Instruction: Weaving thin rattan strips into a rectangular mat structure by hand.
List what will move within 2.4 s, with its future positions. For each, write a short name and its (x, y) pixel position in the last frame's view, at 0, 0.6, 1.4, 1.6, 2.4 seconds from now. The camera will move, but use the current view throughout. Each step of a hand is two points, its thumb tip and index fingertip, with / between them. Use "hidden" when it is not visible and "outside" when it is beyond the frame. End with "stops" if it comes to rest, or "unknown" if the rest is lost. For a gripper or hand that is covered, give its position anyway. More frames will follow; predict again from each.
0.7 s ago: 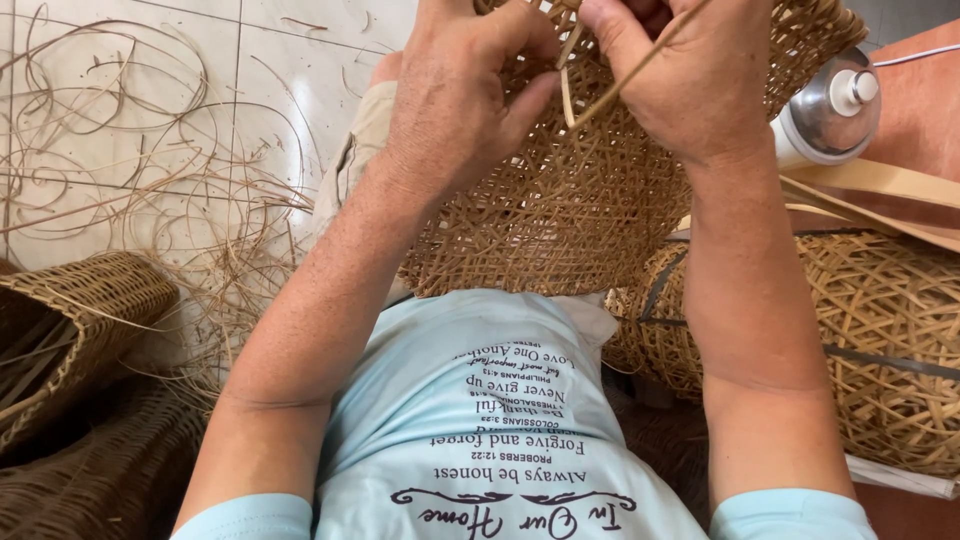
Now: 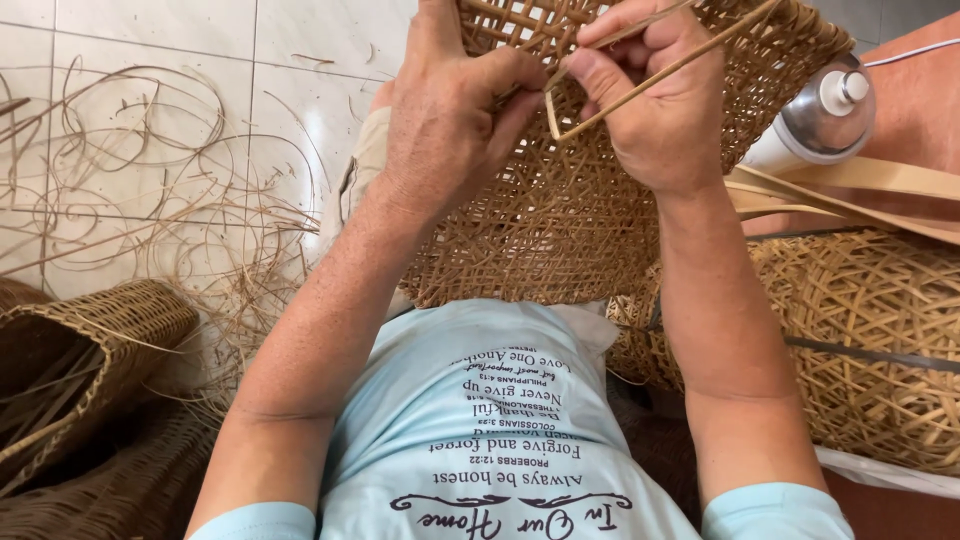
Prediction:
thin rattan strip: (638, 90) (640, 71) (660, 142) (677, 188) (684, 148)
left hand: (545, 87)/(538, 86) (550, 94)/(542, 92) (517, 88)/(512, 60) (543, 106)/(514, 46) (550, 110)/(513, 39)
right hand: (572, 58)/(591, 33) (583, 39)/(588, 32) (581, 70)/(589, 72) (571, 96)/(584, 87) (569, 57)/(570, 49)

